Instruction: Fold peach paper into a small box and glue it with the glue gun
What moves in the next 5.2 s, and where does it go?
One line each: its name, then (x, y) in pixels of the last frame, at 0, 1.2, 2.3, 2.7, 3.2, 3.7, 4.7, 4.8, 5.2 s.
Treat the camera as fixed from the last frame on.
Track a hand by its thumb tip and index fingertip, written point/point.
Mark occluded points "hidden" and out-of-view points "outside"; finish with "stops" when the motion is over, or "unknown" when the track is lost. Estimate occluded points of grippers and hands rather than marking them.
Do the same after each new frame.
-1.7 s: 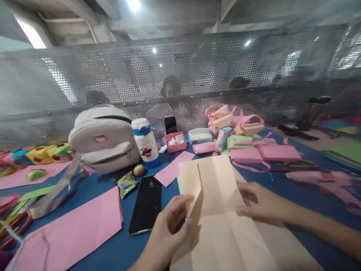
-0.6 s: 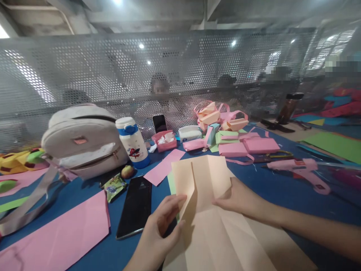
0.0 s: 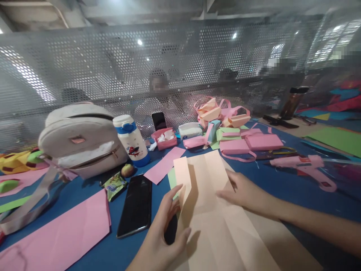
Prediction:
creased peach paper sheet: (212, 215) (212, 217) (212, 214) (213, 215) (212, 219) (208, 206) (200, 197) (201, 200) (200, 201)
left hand: (187, 222)/(179, 187) (186, 225)/(191, 207) (186, 215)/(192, 200) (186, 212)/(192, 199) (187, 212)/(179, 193) (181, 201)/(176, 199) (190, 209)/(186, 203) (186, 208)/(188, 212) (185, 214)/(191, 223)
right hand: (215, 192)/(210, 174) (216, 219)/(204, 215) (193, 195)/(198, 195) (192, 191)/(192, 194) (199, 199)/(200, 201) outside (223, 228)/(216, 227) (227, 224)/(224, 228) (219, 225)/(225, 226)

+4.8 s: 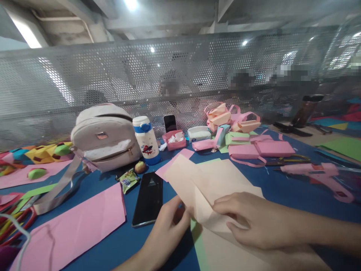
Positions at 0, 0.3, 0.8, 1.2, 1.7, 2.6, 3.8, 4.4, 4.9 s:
creased peach paper sheet: (210, 199) (209, 200) (217, 204) (224, 216) (227, 215) (201, 197) (217, 202) (212, 204) (212, 203)
left hand: (195, 206)/(197, 210) (194, 212)/(199, 221) (189, 222)/(191, 230) (189, 219)/(187, 231) (189, 220)/(190, 231) (189, 203)/(183, 220) (198, 221)/(203, 205) (199, 214)/(196, 226) (190, 223)/(186, 233)
right hand: (236, 224)/(233, 228) (228, 225)/(234, 225) (214, 220)/(219, 228) (201, 215)/(204, 217) (195, 182)/(192, 178) (193, 218)/(201, 202) (215, 225)/(226, 204) (219, 226)/(230, 220) (217, 229)/(228, 213)

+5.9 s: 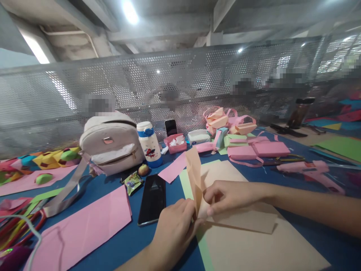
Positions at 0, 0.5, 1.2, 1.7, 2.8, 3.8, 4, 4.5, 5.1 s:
creased peach paper sheet: (214, 205) (209, 202) (208, 202) (209, 206) (211, 199) (209, 191) (209, 191) (206, 193) (203, 196)
left hand: (199, 216)/(194, 222) (196, 211)/(192, 217) (197, 213)/(197, 216) (200, 212)/(192, 212) (196, 212)/(195, 180) (189, 209)/(198, 185) (189, 208)/(197, 185) (195, 213)/(189, 180) (193, 214)/(196, 184)
right hand: (208, 219)/(222, 210) (207, 210)/(222, 219) (204, 211)/(201, 219) (201, 214)/(209, 220) unknown

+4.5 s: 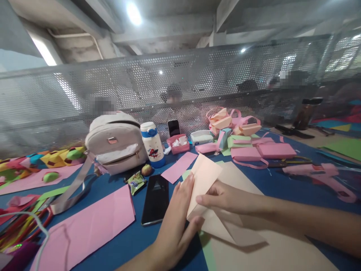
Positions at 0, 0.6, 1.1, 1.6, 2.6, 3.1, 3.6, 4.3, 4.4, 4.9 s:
creased peach paper sheet: (210, 194) (207, 198) (204, 191) (204, 192) (209, 198) (208, 200) (210, 202) (217, 210) (220, 205) (242, 217)
left hand: (199, 215)/(193, 181) (197, 216)/(200, 185) (193, 212)/(200, 186) (191, 211)/(203, 189) (197, 215)/(205, 192) (200, 215)/(207, 202) (199, 215)/(207, 206) (194, 214)/(209, 195) (193, 212)/(206, 191) (188, 199)/(184, 172)
right hand: (193, 201)/(192, 213) (196, 211)/(191, 224) (197, 207)/(197, 214) (194, 204)/(197, 202) (199, 201)/(201, 199) (195, 210)/(197, 207) (198, 208)/(198, 209) (200, 196)/(201, 195) (204, 189)/(199, 184) (220, 177)/(220, 179)

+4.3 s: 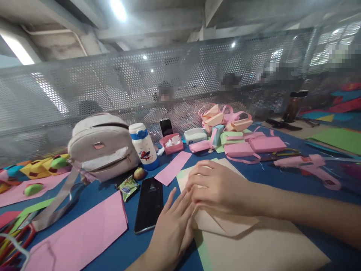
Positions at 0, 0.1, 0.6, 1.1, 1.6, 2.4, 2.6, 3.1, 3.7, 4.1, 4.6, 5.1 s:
creased peach paper sheet: (212, 211) (214, 205) (236, 217) (242, 218) (240, 219) (232, 224) (233, 225) (220, 226) (223, 233) (222, 233) (224, 233) (213, 241)
left hand: (189, 216)/(203, 195) (188, 215)/(200, 192) (182, 202)/(177, 174) (215, 195)/(206, 172) (217, 190)/(213, 198) (211, 194)/(212, 203) (212, 194)/(210, 201) (207, 192)/(201, 186) (200, 188)/(195, 180) (204, 190)/(197, 182) (207, 192)/(200, 187) (216, 200)/(212, 188)
right hand: (193, 198)/(195, 197) (197, 191)/(192, 186) (213, 177)/(213, 179) (264, 166)/(266, 171) (250, 194)/(248, 197) (222, 194)/(223, 199) (221, 192)/(222, 197) (213, 196)/(218, 193) (225, 199)/(228, 201) (224, 200)/(228, 202) (225, 198)/(228, 203) (224, 221)/(224, 227)

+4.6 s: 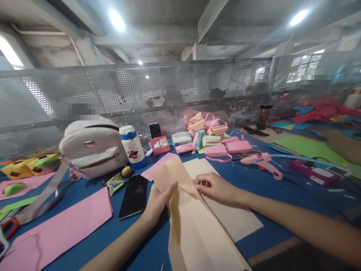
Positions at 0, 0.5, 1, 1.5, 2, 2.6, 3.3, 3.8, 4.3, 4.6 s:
creased peach paper sheet: (192, 212) (182, 219) (175, 219) (174, 190) (176, 194) (184, 183) (194, 173) (186, 172) stops
left hand: (180, 180)/(177, 179) (188, 188)/(188, 181) (193, 189)/(190, 185) (154, 149)/(159, 151) (204, 248)/(212, 257) (189, 216)/(195, 218) (196, 190)/(189, 173) (188, 186)/(168, 157) (186, 173)/(174, 153) (190, 183)/(174, 158)
right hand: (196, 186)/(198, 191) (191, 202)/(191, 208) (197, 207)/(199, 211) (197, 199)/(198, 204) (200, 204)/(199, 205) (199, 205)/(202, 202) (196, 195)/(195, 197) (193, 194)/(194, 195) (194, 200)/(192, 203) (200, 207)/(196, 211)

